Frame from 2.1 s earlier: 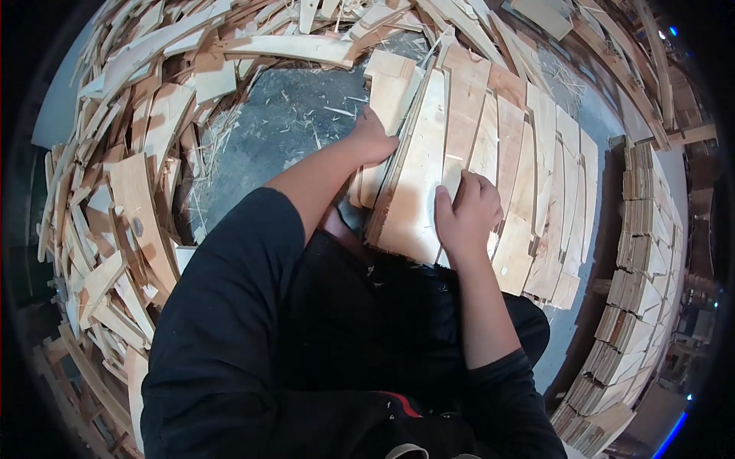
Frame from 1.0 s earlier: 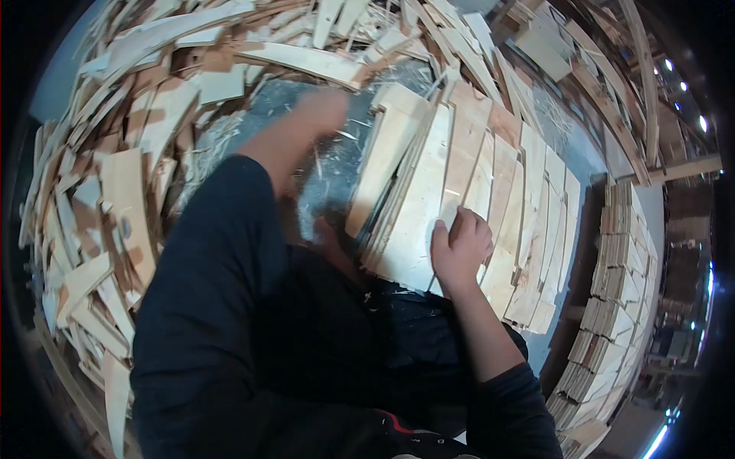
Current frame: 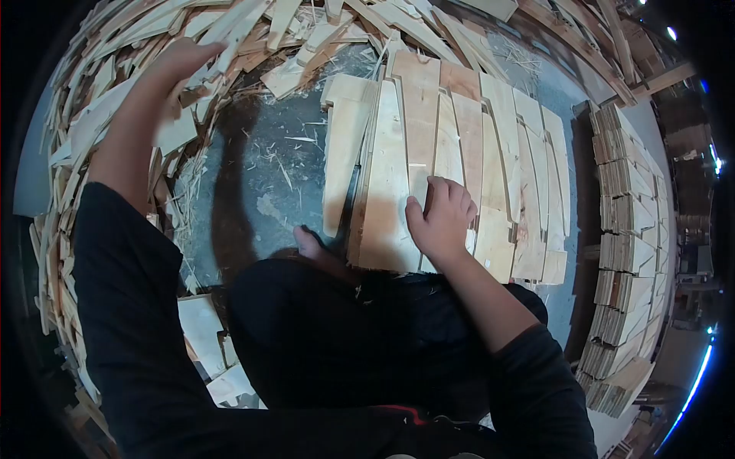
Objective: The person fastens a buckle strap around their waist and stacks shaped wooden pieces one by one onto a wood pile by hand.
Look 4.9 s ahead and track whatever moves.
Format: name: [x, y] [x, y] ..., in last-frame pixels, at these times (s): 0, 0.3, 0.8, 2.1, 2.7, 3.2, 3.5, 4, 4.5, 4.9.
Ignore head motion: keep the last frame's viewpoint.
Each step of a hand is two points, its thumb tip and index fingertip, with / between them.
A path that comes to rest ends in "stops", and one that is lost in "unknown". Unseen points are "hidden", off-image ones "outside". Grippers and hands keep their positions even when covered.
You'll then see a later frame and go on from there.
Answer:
pale tapered plywood piece with dark-marked tip: [220, 48] [320, 107] [344, 143] [350, 144] [351, 140] [352, 137] [355, 137] [358, 134] [359, 132] [351, 130]
left hand: [224, 47]/[199, 62] [348, 88]/[324, 103] [354, 147]/[333, 140] [359, 138]/[342, 153] [346, 131]/[337, 147] [343, 100]/[336, 124] [347, 85]/[330, 108] [345, 79]/[337, 98] [352, 80]/[348, 94] [323, 80]/[321, 97]

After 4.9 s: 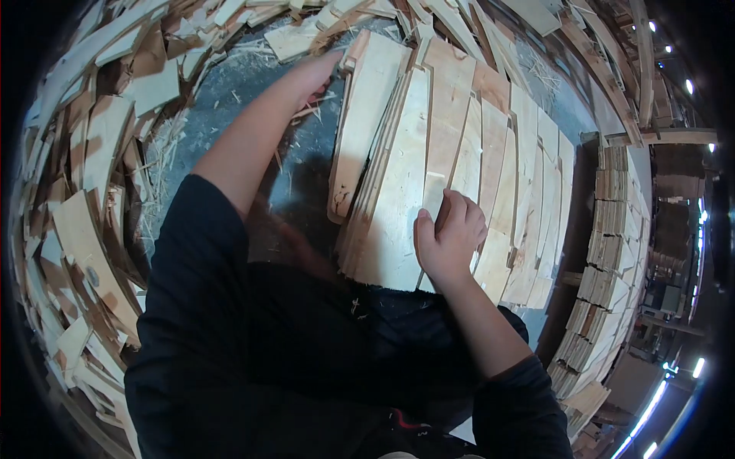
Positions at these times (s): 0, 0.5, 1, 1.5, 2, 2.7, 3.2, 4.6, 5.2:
pale tapered notched plywood piece: hidden [344, 8] [330, 16] [231, 144] [221, 158] [196, 183] [195, 179] [163, 124] [162, 127]
tapered notched plywood piece with rough edge: hidden hidden [329, 30] hidden hidden [231, 148] stops
left hand: [345, 51]/[335, 70] [360, 3]/outside [323, 22]/[302, 37] [200, 216]/[173, 198] [228, 189]/[207, 178] [191, 179]/[211, 192] [184, 156]/[207, 169] [163, 150]/[170, 131] [202, 184]/[168, 153]

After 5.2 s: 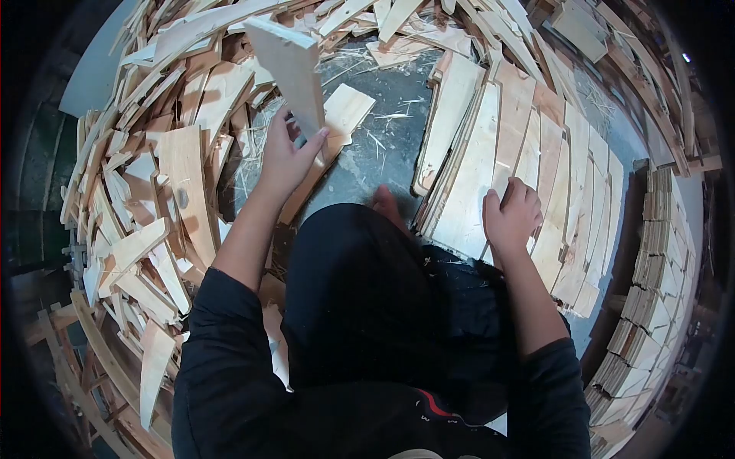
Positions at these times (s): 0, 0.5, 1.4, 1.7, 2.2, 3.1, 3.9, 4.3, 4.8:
pale tapered notched plywood piece: [297, 86] [435, 44] [453, 115] [451, 114] [456, 117] [459, 103] stops
left hand: [325, 133]/[298, 106] [426, 91]/[391, 56] [464, 115]/[438, 111] [461, 107]/[435, 102] [463, 111]/[427, 98] [459, 67]/[461, 82] [454, 65]/[461, 79] [446, 84]/[453, 91] [450, 81]/[462, 90]

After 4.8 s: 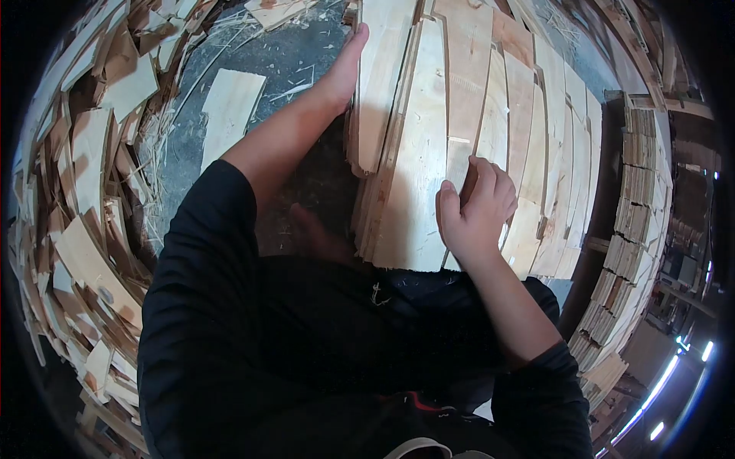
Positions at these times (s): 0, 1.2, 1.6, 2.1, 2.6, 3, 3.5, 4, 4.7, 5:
pale tapered notched plywood piece: [380, 67] [382, 42] stops
tapered notched plywood piece with rough edge: [225, 129] [225, 129] [226, 141] [196, 147] outside [558, 93] [631, 169] [658, 166] [656, 114] [471, 73]
left hand: [364, 25]/[386, 32] [221, 212]/[182, 192] [228, 205]/[205, 196] [179, 176]/[197, 175] [321, 66]/[301, 69] [533, 244]/[516, 169] [579, 261]/[571, 214] [570, 272]/[564, 253] [438, 260]/[427, 156] [131, 335]/[115, 303]
right hand: [447, 189]/[476, 157] [471, 185]/[473, 174] [459, 184]/[474, 173] [454, 185]/[474, 172] [452, 190]/[476, 175] [626, 201]/[605, 159] [660, 256]/[659, 220] [668, 273]/[674, 239] [656, 247]/[662, 200] [602, 227]/[587, 144]

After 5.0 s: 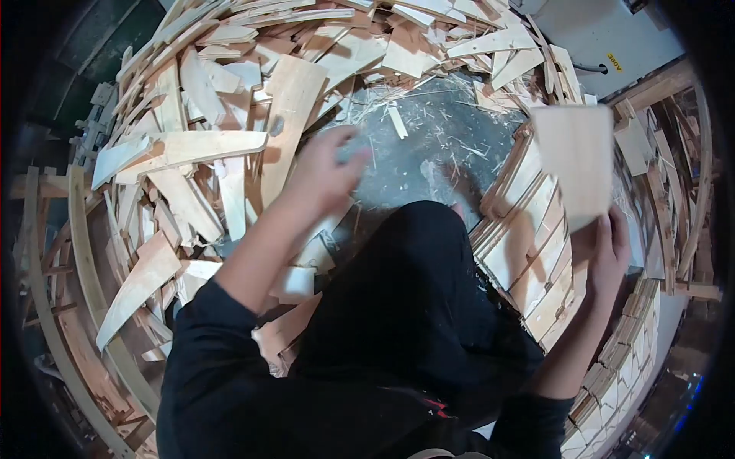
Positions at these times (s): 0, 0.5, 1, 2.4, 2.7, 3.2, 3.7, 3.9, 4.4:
tapered notched plywood piece with rough edge: [580, 184] [535, 198] [541, 231] hidden [586, 305] [586, 305] [577, 272] [605, 245] [538, 128]
curved plywood piece with dark knot: [287, 120] [287, 120] [290, 121] [597, 313] [626, 326] [640, 377] [626, 377] [631, 362] [659, 248]
left hand: [369, 154]/[355, 132] [314, 193]/[273, 167] [314, 164]/[264, 149] [597, 293]/[603, 292] [617, 305]/[618, 297] [607, 324]/[603, 311] [565, 290]/[576, 273] [598, 250]/[602, 227] [533, 124]/[526, 116]
right hand: [606, 217]/[604, 203] [558, 198]/[561, 203] [558, 256]/[567, 256] [577, 359]/[583, 349] [614, 380]/[621, 377] [605, 389]/[610, 377] [585, 405]/[601, 404] [583, 392]/[592, 384] [617, 310]/[619, 295]

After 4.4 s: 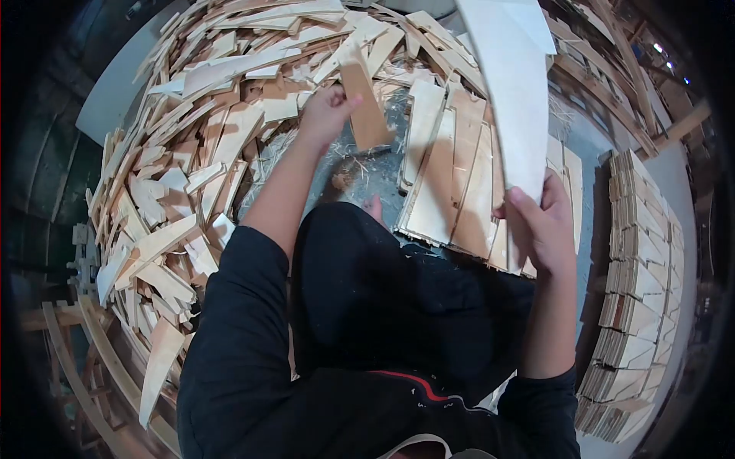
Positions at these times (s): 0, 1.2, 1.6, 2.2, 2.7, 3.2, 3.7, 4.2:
tapered notched plywood piece with rough edge: [359, 98] [390, 120] [393, 118] [393, 122] [385, 120] [388, 115] [382, 120] [362, 130]
curved plywood piece with dark knot: [517, 98] [470, 95] [491, 110] [453, 117] [470, 115] [498, 99] [434, 119] [397, 132]
left hand: [359, 98]/[357, 95] [393, 120]/[388, 110] [396, 122]/[392, 112] [395, 123]/[394, 112] [388, 123]/[386, 113] [392, 117]/[387, 108] [387, 119]/[384, 111] [358, 115]/[357, 108]
right hand: [511, 186]/[520, 174] [510, 195]/[522, 167] [513, 189]/[529, 159] [495, 200]/[505, 177] [497, 196]/[510, 172] [499, 165]/[517, 145] [460, 193]/[479, 175] [413, 195]/[428, 177]

